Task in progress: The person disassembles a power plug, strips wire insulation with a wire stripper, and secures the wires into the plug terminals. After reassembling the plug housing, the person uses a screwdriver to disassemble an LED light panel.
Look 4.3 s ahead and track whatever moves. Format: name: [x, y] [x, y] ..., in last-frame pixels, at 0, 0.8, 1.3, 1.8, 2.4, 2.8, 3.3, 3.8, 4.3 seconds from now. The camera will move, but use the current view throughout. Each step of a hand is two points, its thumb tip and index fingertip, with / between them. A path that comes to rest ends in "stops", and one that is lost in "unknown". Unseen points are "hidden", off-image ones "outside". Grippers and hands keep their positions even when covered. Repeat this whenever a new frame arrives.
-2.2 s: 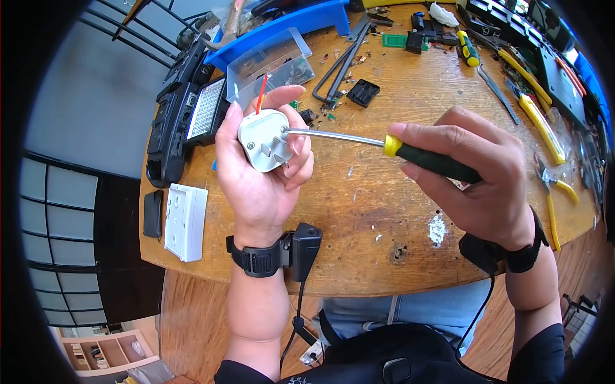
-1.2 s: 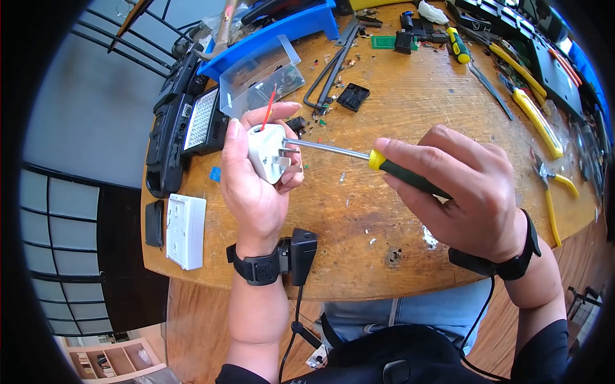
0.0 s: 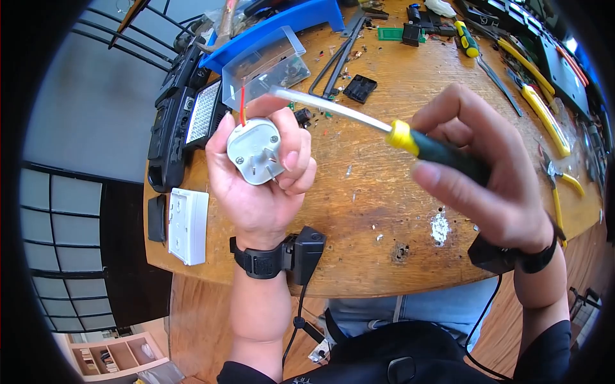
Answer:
white power plug with red and yellow wires: [256, 151] [274, 142] [282, 141] [286, 137] [289, 145] [257, 136] [260, 144] [265, 144] [278, 146]
long screwdriver with green and yellow handle: [399, 134] [380, 168] [382, 167] [375, 186] [385, 205] [395, 136] [384, 151] [384, 151] [386, 161]
left hand: [215, 117]/[283, 85] [236, 110]/[300, 93] [243, 107]/[305, 96] [250, 102]/[306, 99] [241, 110]/[308, 96] [213, 115]/[273, 86] [214, 115]/[288, 86] [223, 115]/[290, 92] [236, 115]/[298, 100]
right hand: [426, 176]/[424, 136] [418, 182]/[408, 159] [426, 182]/[406, 160] [387, 201]/[386, 201] [392, 201]/[385, 252] [415, 153]/[390, 142] [411, 175]/[391, 131] [416, 178]/[391, 134] [407, 182]/[399, 149]

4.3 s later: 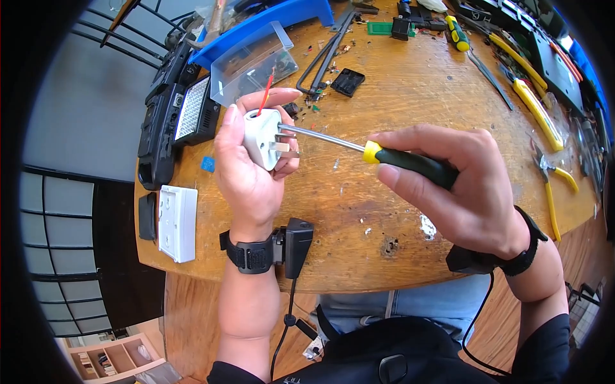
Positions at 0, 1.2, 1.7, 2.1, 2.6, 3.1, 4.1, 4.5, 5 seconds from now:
white power plug with red and yellow wires: [262, 138] [261, 132] [273, 133] [274, 129] [282, 125] [331, 144] [362, 168] [363, 181] [386, 194]
long screwdriver with green and yellow handle: [372, 152] [367, 155] [371, 161] [369, 155] [428, 62] [422, 68] [426, 51] stops
left hand: [220, 108]/[283, 92] [219, 104]/[281, 86] [230, 100]/[295, 90] [239, 99]/[290, 86] [325, 150]/[278, 77] [374, 189]/[348, 103] [377, 226]/[358, 117] [382, 248]/[368, 148] [390, 236]/[400, 173]
right hand: [394, 172]/[386, 139] [398, 174]/[370, 138] [397, 182]/[374, 144] [391, 178]/[379, 143] [444, 85]/[440, 63] [445, 64]/[454, 53] [397, 177]/[394, 194] [392, 184]/[393, 196] [387, 176]/[388, 182]

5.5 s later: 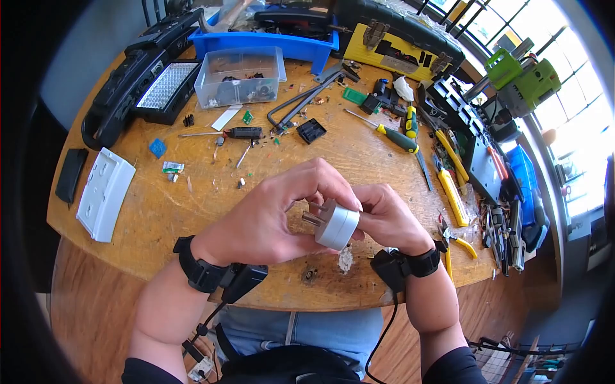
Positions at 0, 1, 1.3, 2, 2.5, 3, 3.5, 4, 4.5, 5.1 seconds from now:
white power plug with red and yellow wires: [336, 226] [323, 189] [330, 195] [344, 188] [326, 188] [344, 167] [351, 170] [356, 166] [350, 163] [350, 159]
left hand: [331, 254]/[348, 209] [338, 217]/[337, 178] [348, 223]/[337, 184] [339, 215]/[345, 171] [325, 207]/[334, 170] [286, 139]/[297, 132] [217, 104]/[243, 99] [233, 107]/[251, 109] [237, 103]/[254, 103] [241, 104]/[259, 105]
right hand: [334, 211]/[334, 219] [352, 199]/[346, 216] [355, 200]/[345, 220] [375, 189]/[359, 212] [360, 188]/[350, 209] [375, 162]/[364, 181] [375, 169]/[365, 187] [381, 165]/[371, 183] [377, 161]/[370, 179] [376, 159]/[370, 174]

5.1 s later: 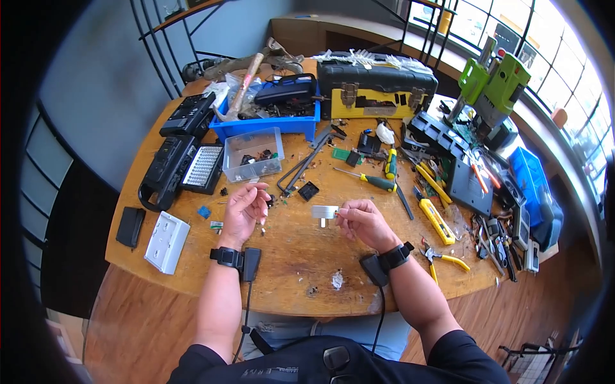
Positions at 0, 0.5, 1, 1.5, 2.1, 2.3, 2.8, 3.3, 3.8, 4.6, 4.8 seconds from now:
white power plug with red and yellow wires: [325, 212] [327, 213] [319, 215] [318, 212] [317, 211] [318, 211] [316, 210] [321, 212] [312, 210] [317, 219] [317, 220]
left hand: [252, 188]/[264, 187] [313, 200]/[320, 191] [320, 220]/[327, 204] [322, 223]/[319, 193] [321, 227]/[321, 192] [320, 228]/[321, 193] [320, 226]/[320, 195] [323, 232]/[324, 198] [309, 229]/[315, 192] [309, 226]/[324, 204] [306, 220]/[324, 207]
right hand: [343, 209]/[340, 220] [348, 211]/[344, 222] [342, 214]/[338, 226] [336, 214]/[337, 226] [337, 214]/[336, 227] [336, 214]/[335, 227] [337, 215]/[335, 228] [342, 219]/[338, 233] [349, 211]/[336, 232] [336, 232]/[335, 244] [334, 235]/[337, 245]

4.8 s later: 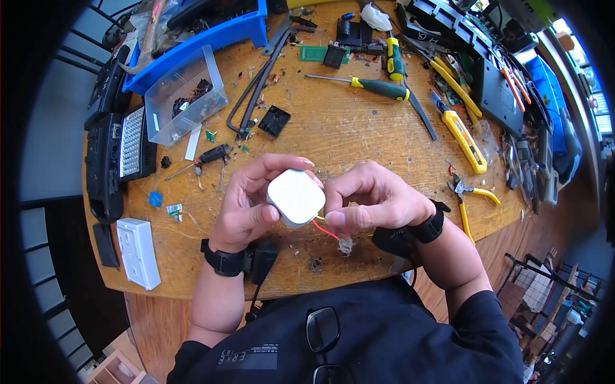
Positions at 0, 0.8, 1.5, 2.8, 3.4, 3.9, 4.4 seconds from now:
white power plug with red and yellow wires: [295, 198] [281, 192] [286, 189] [287, 179] [273, 175] [285, 168] [289, 167]
left hand: [275, 216]/[303, 158] [254, 216]/[288, 151] [274, 224]/[285, 149] [279, 210]/[285, 139] [259, 204]/[270, 131] [275, 190]/[278, 128] [281, 191]/[285, 131]
right hand: [333, 221]/[340, 232] [333, 214]/[327, 219] [334, 179]/[339, 211] [333, 183]/[340, 205] [336, 187]/[325, 176] [329, 174]/[334, 172] [333, 170]/[343, 174]

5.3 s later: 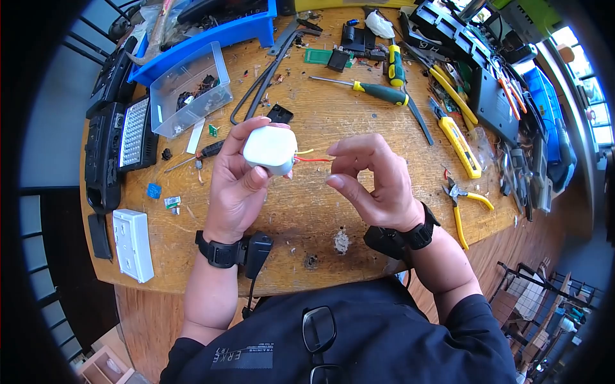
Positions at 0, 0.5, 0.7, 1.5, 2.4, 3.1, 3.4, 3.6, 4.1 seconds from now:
white power plug with red and yellow wires: [270, 150] [277, 155] [280, 157] [267, 158] [278, 163] [290, 167] [290, 168] [287, 167] [280, 148]
left hand: [259, 172]/[264, 114] [270, 178]/[271, 121] [272, 183]/[274, 123] [253, 190]/[261, 120] [268, 191]/[272, 125] [295, 196]/[278, 143] [299, 194]/[276, 155] [294, 188]/[275, 155] [279, 167]/[271, 118]
right hand: [330, 179]/[335, 151] [331, 170]/[339, 167] [332, 170]/[342, 171] [356, 148]/[341, 166] [333, 178]/[341, 176] [344, 153]/[353, 177] [340, 151]/[349, 184] [340, 150]/[347, 182] [328, 171]/[343, 128]

